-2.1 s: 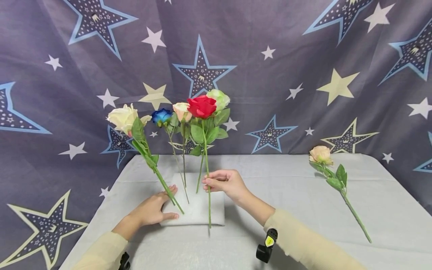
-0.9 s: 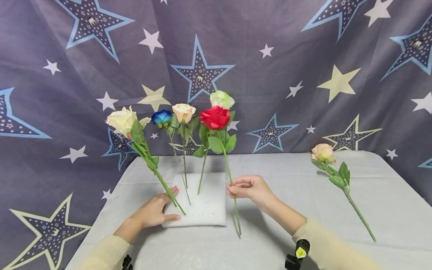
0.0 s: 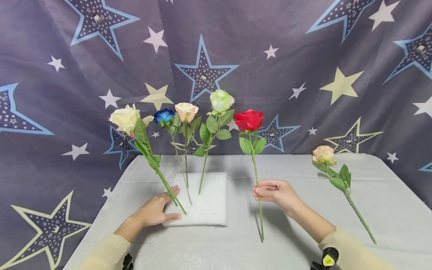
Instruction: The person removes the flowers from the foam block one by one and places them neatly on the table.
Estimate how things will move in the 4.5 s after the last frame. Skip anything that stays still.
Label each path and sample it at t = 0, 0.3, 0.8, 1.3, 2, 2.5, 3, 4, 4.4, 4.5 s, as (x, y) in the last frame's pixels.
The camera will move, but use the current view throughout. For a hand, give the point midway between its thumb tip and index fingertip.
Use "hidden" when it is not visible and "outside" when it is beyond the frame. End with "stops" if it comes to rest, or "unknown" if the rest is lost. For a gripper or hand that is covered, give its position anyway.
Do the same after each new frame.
red rose: (254, 157) (261, 159) (274, 167) (284, 172) (298, 173) (310, 176) (317, 176) (316, 180) stops
right hand: (250, 189) (258, 189) (271, 191) (282, 196) (301, 194) (314, 197) (319, 196) (322, 196) (324, 191) (323, 189)

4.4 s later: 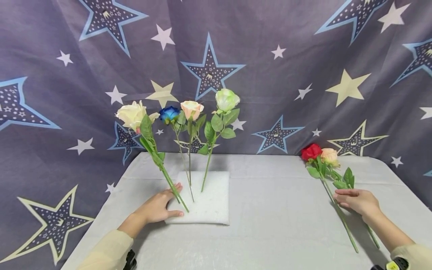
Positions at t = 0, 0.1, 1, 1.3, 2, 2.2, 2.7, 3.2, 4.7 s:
right hand: (328, 193) (327, 191) (284, 174) (269, 168) (240, 157) (233, 156) (217, 155) (205, 159) (203, 160)

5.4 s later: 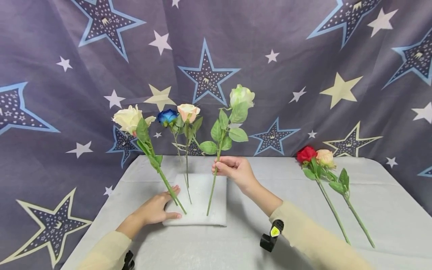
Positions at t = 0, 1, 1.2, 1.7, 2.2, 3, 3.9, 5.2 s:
pale green rose: (222, 140) (235, 160) (241, 165) (259, 171) (278, 175) (291, 176) (295, 185) (295, 184)
right hand: (211, 163) (231, 185) (237, 189) (253, 192) (272, 194) (287, 191) (298, 198) (238, 177)

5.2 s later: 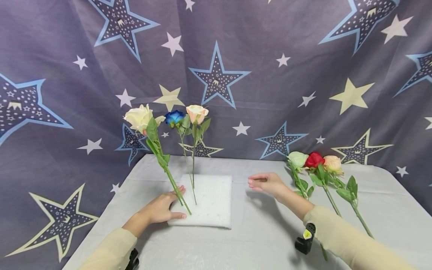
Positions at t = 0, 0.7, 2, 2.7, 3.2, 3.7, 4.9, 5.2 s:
blue rose: (184, 146) (184, 146) (181, 144) (196, 149) (211, 148) (209, 150) (228, 151) (220, 151)
right hand: (245, 180) (218, 172) (188, 179) (186, 181) (198, 165) (199, 165) (211, 170) (206, 170)

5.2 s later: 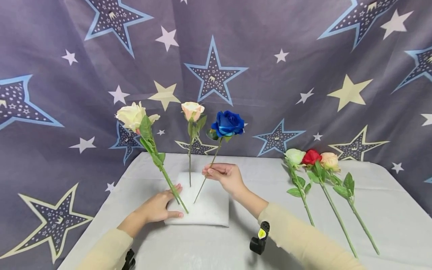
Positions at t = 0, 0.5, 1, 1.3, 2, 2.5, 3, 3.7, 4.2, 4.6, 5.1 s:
blue rose: (217, 149) (232, 134) (241, 143) (241, 156) (262, 180) (274, 182) (281, 185) (286, 189) (286, 185) stops
right hand: (203, 169) (215, 154) (228, 161) (234, 173) (258, 191) (268, 191) (277, 191) (285, 187) (276, 180) (261, 179) (238, 177)

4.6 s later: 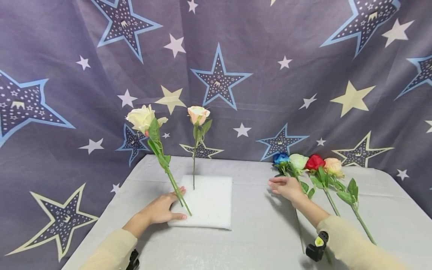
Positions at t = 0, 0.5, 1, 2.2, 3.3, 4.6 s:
large cream rose: (158, 152) (158, 152) (158, 152) (159, 153) (197, 153) (222, 157)
right hand: (264, 182) (241, 180) (219, 178) (170, 184) (189, 183) (205, 182)

